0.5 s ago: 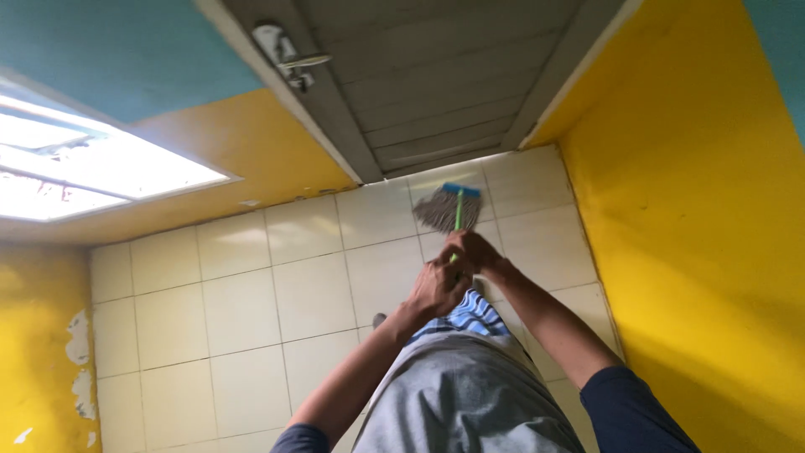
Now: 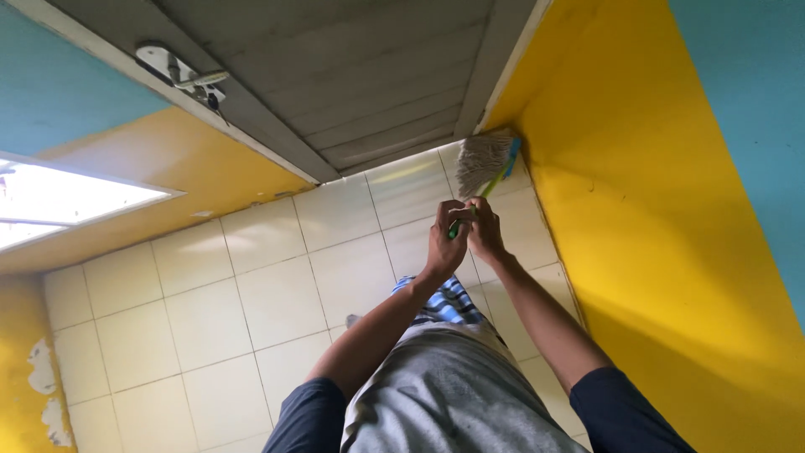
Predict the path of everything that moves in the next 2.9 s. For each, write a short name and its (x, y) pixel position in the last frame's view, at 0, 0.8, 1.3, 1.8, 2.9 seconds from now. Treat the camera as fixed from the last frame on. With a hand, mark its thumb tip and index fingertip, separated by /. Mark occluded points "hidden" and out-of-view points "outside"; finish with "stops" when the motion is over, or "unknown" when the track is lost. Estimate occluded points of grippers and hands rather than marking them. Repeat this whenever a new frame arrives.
string mop with green handle: (498, 170) (432, 298) (202, 407) (259, 419) (463, 431)
left hand: (465, 221)/(462, 207) (374, 333)/(380, 326) outside outside outside
right hand: (461, 220)/(461, 211) (384, 303)/(395, 301) (227, 420)/(242, 415) (312, 422)/(320, 421) (430, 421)/(437, 424)

